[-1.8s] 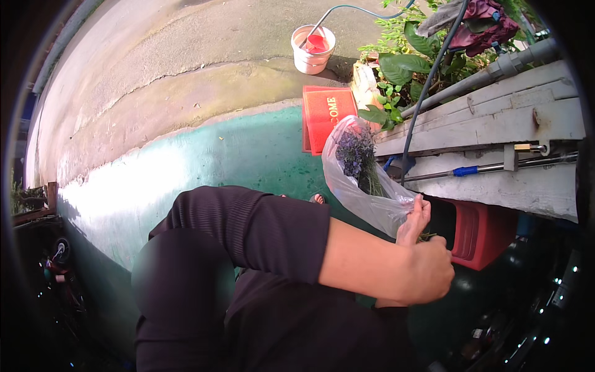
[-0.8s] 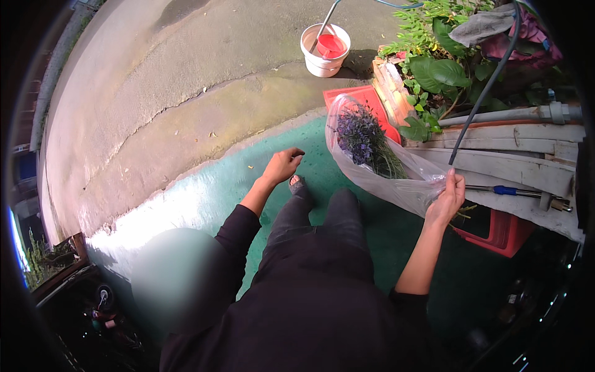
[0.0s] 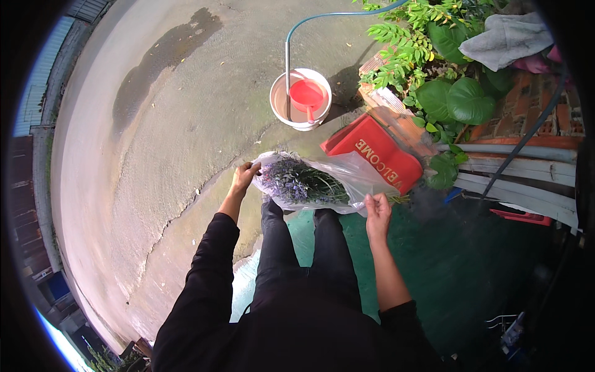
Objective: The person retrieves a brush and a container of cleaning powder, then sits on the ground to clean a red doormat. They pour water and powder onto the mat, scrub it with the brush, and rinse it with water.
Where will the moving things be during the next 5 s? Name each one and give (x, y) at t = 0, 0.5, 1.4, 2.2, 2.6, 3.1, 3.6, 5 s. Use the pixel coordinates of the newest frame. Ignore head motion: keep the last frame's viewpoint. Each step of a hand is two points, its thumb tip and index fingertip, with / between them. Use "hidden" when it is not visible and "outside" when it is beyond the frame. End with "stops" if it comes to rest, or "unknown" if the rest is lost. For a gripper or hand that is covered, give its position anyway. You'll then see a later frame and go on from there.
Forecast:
clear plastic bag of purple flowers: (318, 183) (267, 149) (278, 129) (278, 129) (278, 129) (278, 129) (278, 129) hidden
left hand: (260, 164)/(258, 169) (237, 116)/(235, 114) (247, 155)/(248, 151) (401, 248)/(398, 246) (494, 266)/(491, 266) (407, 360)/(404, 357) (383, 357)/(380, 355) (487, 320)/(486, 319)
right hand: (368, 195)/(369, 205) (305, 163)/(304, 168) (329, 212)/(329, 212) (402, 320)/(402, 319) (403, 342)/(399, 340) (379, 275)/(376, 271) (372, 235)/(355, 215) (448, 351)/(445, 350)

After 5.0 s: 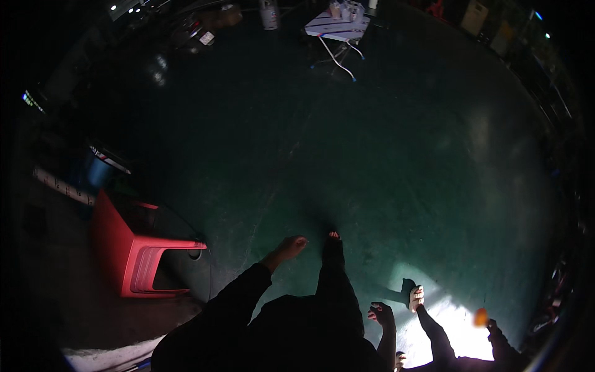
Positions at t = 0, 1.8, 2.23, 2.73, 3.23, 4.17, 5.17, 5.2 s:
left hand: (304, 244)/(306, 241) (139, 114)/(141, 116) (139, 113)/(139, 114) (114, 118)/(114, 119) (96, 119)/(97, 120) (86, 118)/(87, 119) (90, 127)/(91, 128) (90, 127)/(91, 128)
right hand: (370, 309)/(371, 303) (182, 66)/(183, 68) (154, 69)/(154, 70) (128, 83)/(129, 84) (113, 94)/(113, 94) (95, 107)/(96, 107) (62, 147)/(61, 149) (62, 148)/(61, 150)

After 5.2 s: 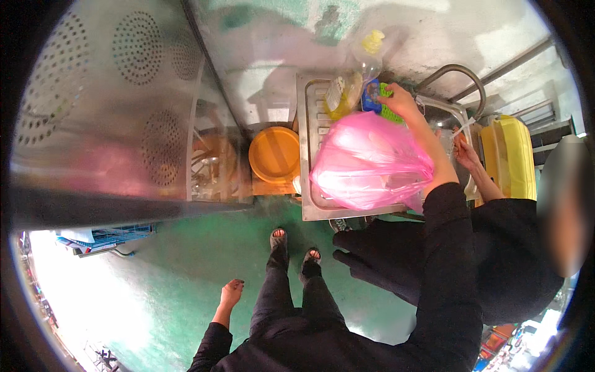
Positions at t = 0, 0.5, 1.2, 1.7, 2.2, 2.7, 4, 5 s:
blue and white scrub brush: (371, 96) (393, 93) (294, 284) (303, 266) (300, 267) (273, 319) outside (80, 323)
white plastic powder container: (297, 185) (297, 185) (297, 185) (305, 184) (312, 185) (335, 226) (83, 289) (48, 252)
left hand: (241, 284)/(242, 283) (251, 287)/(252, 285) (289, 284)/(290, 269) (310, 265)/(304, 259) (304, 265)/(300, 261) (278, 316)/(272, 308) (167, 365)/(172, 369) (80, 313)/(84, 319)
right hand: (377, 99)/(387, 88) (395, 87)/(393, 95) (314, 278)/(312, 277) (306, 185)/(312, 162) (316, 184)/(323, 167) (343, 221)/(352, 194) (86, 289)/(77, 280) (50, 253)/(47, 244)

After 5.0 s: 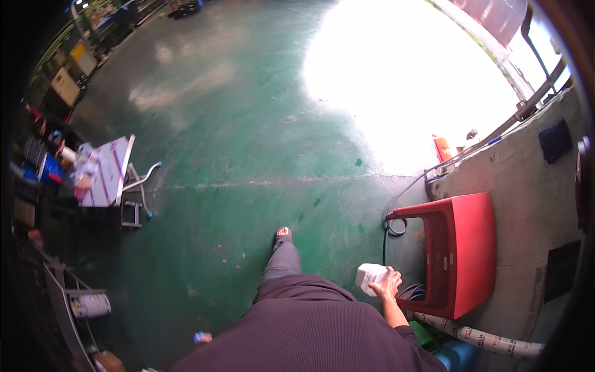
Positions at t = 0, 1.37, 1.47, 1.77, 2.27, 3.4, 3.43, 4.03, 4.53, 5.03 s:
clear plastic bag of purple flowers: hidden (465, 137) (465, 137) (465, 137) (465, 137) (465, 137) (465, 137) (476, 122) (483, 111) (473, 110)
blue and white scrub brush: (199, 338) (396, 23) (419, 29) (407, 58) (443, 63) (478, 123) (479, 123) (489, 110) (501, 101) (491, 112)
white plastic powder container: (373, 279) (425, 85) (430, 87) (446, 86) (463, 93) (460, 125) (460, 125) hidden hidden hidden
left hand: (219, 320)/(207, 320) (400, 26)/(395, 23) (421, 31)/(417, 29) (410, 60)/(406, 56) (444, 65)/(443, 63) (478, 121)/(478, 126) (479, 120)/(478, 126) (490, 107)/(489, 111) (501, 97)/(499, 101) (490, 108)/(491, 114)
right hand: (370, 288)/(388, 269) (418, 94)/(430, 98) (422, 94)/(433, 99) (439, 91)/(449, 98) (456, 96)/(464, 103) (455, 122)/(458, 129) (455, 122)/(458, 129) (470, 122)/(476, 129) (475, 105)/(475, 105) (467, 93)/(467, 93)

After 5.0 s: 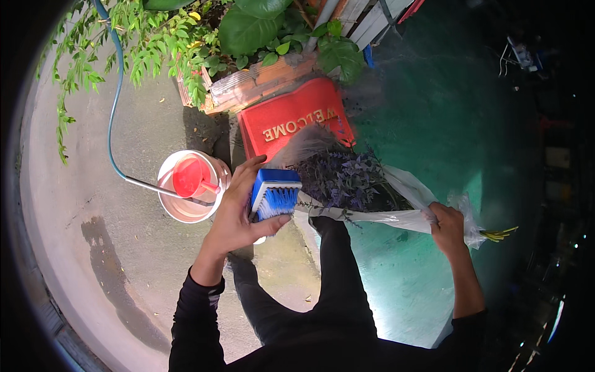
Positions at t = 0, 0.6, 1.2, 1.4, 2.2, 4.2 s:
clear plastic bag of purple flowers: (358, 184) (436, 115) (400, 60) (400, 54) (373, 90) (373, 90)
blue and white scrub brush: (276, 193) (283, 216) (264, 179) (269, 187) (244, 243) hidden
left hand: (282, 225)/(272, 184) (288, 222)/(274, 211) (263, 184)/(251, 184) (272, 190)/(260, 190) (239, 239)/(234, 243) (268, 257)/(252, 264)
right hand: (428, 217)/(430, 215) (470, 109)/(473, 113) (411, 57)/(416, 57) (390, 60)/(401, 62) (328, 148)/(333, 153) unknown

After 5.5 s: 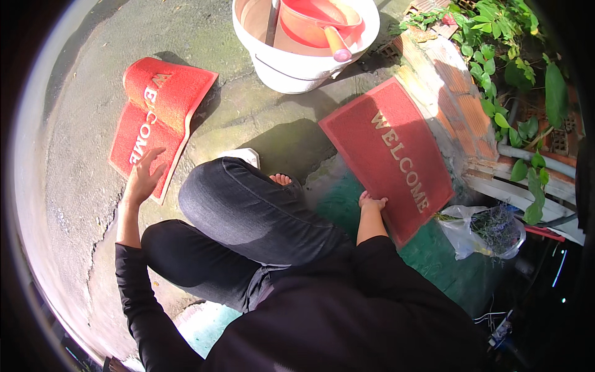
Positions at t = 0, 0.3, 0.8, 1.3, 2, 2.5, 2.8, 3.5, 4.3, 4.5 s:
dark red WELCOME doormat: (392, 158) (408, 150) hidden hidden (119, 112) stops
red plastic water scoop: (318, 20) (318, 20) (318, 20) (318, 20) (318, 20) (318, 20) (318, 20) (324, 23) outside outside
left hand: (163, 165)/(161, 149) (172, 169)/(169, 155) (166, 170)/(163, 155) (173, 211)/(173, 204) (168, 236)/(169, 231) (176, 224)/(176, 219) (178, 212)/(178, 208) (161, 205)/(162, 201) (151, 189)/(151, 184) (163, 196)/(163, 192)
right hand: (386, 197)/(377, 197) (438, 179)/(429, 173) unknown

